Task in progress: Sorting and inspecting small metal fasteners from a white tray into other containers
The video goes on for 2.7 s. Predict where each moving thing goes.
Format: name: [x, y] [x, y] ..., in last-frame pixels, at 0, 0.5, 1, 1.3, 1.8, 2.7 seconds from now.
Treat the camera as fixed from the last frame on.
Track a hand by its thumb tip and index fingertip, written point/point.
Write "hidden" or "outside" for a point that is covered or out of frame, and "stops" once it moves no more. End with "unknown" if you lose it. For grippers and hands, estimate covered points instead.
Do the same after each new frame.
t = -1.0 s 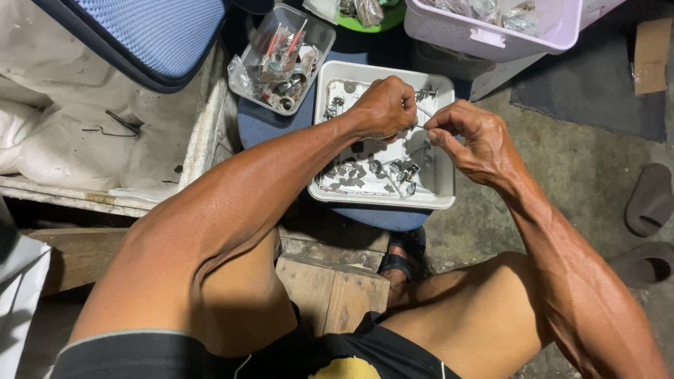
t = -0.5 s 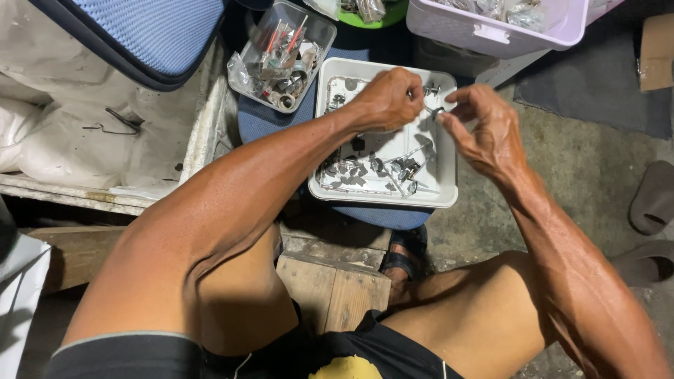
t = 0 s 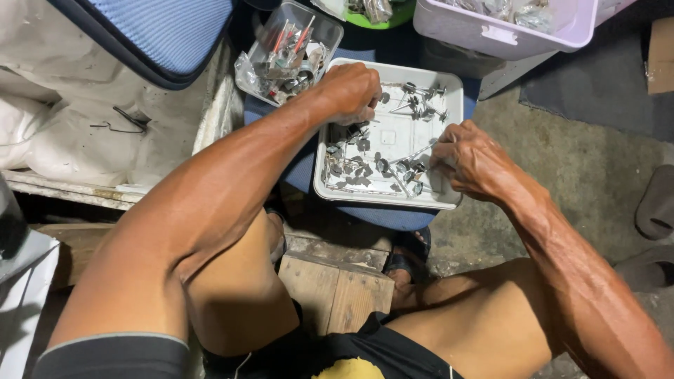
small metal fastener with thin stem: hidden [374, 112] [406, 118] [404, 119] [405, 119] [434, 99]
left hand: [371, 119]/[366, 115] [371, 97]/[375, 100] [401, 107]/[395, 111] [403, 111]/[393, 112] [401, 110]/[392, 113] [406, 93]/[402, 105]
right hand: [437, 166]/[435, 168] [438, 152]/[445, 146] [421, 141]/[416, 138] [419, 141]/[414, 138] [420, 136]/[415, 134] [442, 104]/[447, 97]

